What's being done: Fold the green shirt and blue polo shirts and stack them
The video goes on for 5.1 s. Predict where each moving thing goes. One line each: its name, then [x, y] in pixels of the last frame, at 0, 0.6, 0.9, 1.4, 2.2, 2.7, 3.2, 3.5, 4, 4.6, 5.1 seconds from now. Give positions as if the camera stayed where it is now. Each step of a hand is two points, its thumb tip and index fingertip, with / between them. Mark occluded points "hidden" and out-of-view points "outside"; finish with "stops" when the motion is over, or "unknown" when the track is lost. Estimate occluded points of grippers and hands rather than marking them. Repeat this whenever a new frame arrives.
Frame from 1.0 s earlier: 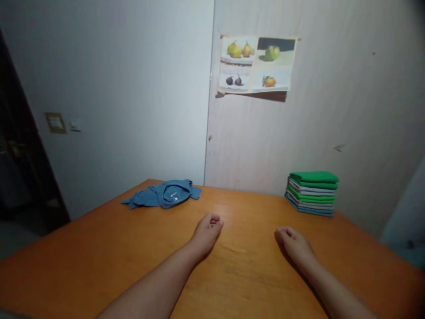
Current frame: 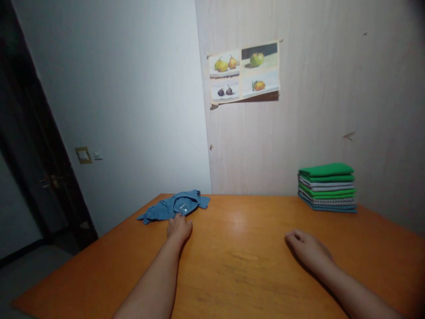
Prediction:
blue polo shirt: [174, 206] [209, 229] [218, 247] [223, 257] [246, 287] [242, 286] [243, 290] [242, 296] stops
left hand: [190, 221]/[187, 221] [244, 229]/[250, 226] [209, 212]/[210, 206] [218, 246]/[215, 251] [249, 268]/[238, 272] [273, 247]/[270, 248] [277, 250]/[266, 248] [264, 245]/[261, 245] [272, 250]/[264, 249] [269, 246]/[262, 248] [271, 251]/[264, 253]
right hand: [289, 236]/[291, 245] [292, 231]/[291, 242] [280, 232]/[279, 235] [297, 241]/[296, 243] [288, 234]/[285, 231] [281, 236]/[280, 241] [277, 246]/[275, 246] [275, 247]/[273, 248] [273, 247]/[271, 248] [271, 249]/[270, 250] [271, 251]/[273, 253]

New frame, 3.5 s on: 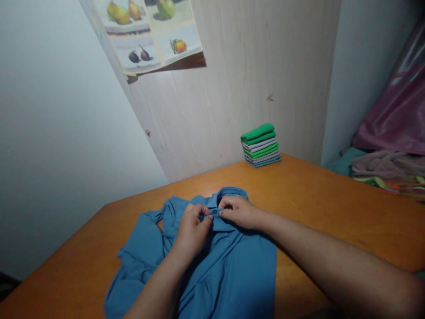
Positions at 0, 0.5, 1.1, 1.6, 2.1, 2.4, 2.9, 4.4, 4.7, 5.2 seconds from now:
left hand: [212, 216]/[210, 218] [218, 218]/[212, 220] [214, 216]/[210, 220] [217, 219]/[212, 224] [215, 221]/[210, 223] [221, 219]/[215, 224] [212, 217]/[211, 217] [219, 219]/[214, 219] [217, 216]/[214, 219] [220, 217]/[218, 221]
right hand: [222, 214]/[221, 215] [220, 215]/[220, 216] [218, 217]/[219, 218] [219, 219]/[221, 220] [219, 221]/[220, 222] [220, 218]/[222, 218] [226, 198]/[227, 201] [220, 218]/[221, 218] stops

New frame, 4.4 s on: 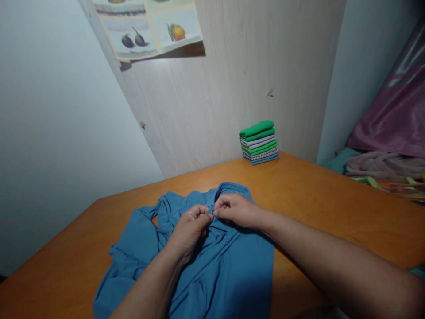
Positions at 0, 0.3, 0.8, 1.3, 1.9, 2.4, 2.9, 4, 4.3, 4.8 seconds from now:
left hand: [215, 216]/[210, 216] [213, 213]/[210, 216] [217, 214]/[214, 218] [219, 220]/[224, 219] [213, 219]/[210, 221] [212, 216]/[208, 219] [212, 217]/[210, 219] [202, 212]/[202, 210] [189, 208]/[190, 204] [187, 216]/[187, 217]
right hand: [216, 215]/[217, 214] [218, 216]/[219, 215] [218, 215]/[219, 215] [218, 210]/[219, 211] [220, 197]/[222, 200] [214, 217]/[215, 217] [215, 219]/[216, 218] [219, 212]/[221, 213] [223, 234]/[229, 241] [241, 192]/[247, 188]

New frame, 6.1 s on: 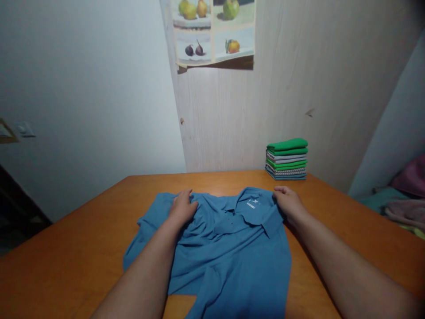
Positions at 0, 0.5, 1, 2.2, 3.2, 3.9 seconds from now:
blue polo shirt: [219, 248] [219, 246] [211, 246] [208, 226] [211, 238] [212, 233]
left hand: [196, 202]/[194, 192] [201, 207]/[199, 206] [185, 190]/[182, 194] [160, 167]/[151, 169] [175, 201]/[172, 199] [191, 206]/[193, 203]
right hand: [272, 194]/[271, 189] [258, 192]/[260, 199] [239, 242]/[235, 241] [255, 213]/[254, 211] [245, 212]/[246, 207] [261, 200]/[261, 194]

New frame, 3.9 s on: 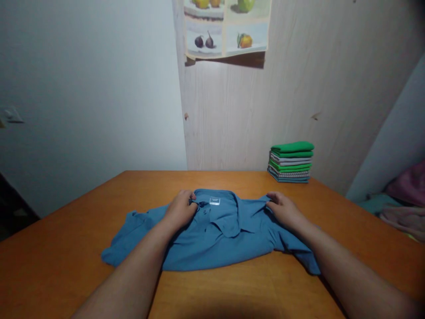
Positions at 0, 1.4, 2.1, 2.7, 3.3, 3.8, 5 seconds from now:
left hand: [194, 204]/[196, 201] [200, 206]/[199, 206] [199, 210]/[198, 209] [204, 196]/[202, 186] [213, 228]/[212, 221] [214, 228]/[212, 221] [207, 238]/[207, 235]
right hand: [266, 202]/[266, 195] [252, 232]/[242, 230] [252, 232]/[243, 231] [253, 206]/[256, 183] [271, 224]/[260, 202] [259, 215]/[254, 201] [221, 214]/[221, 217]

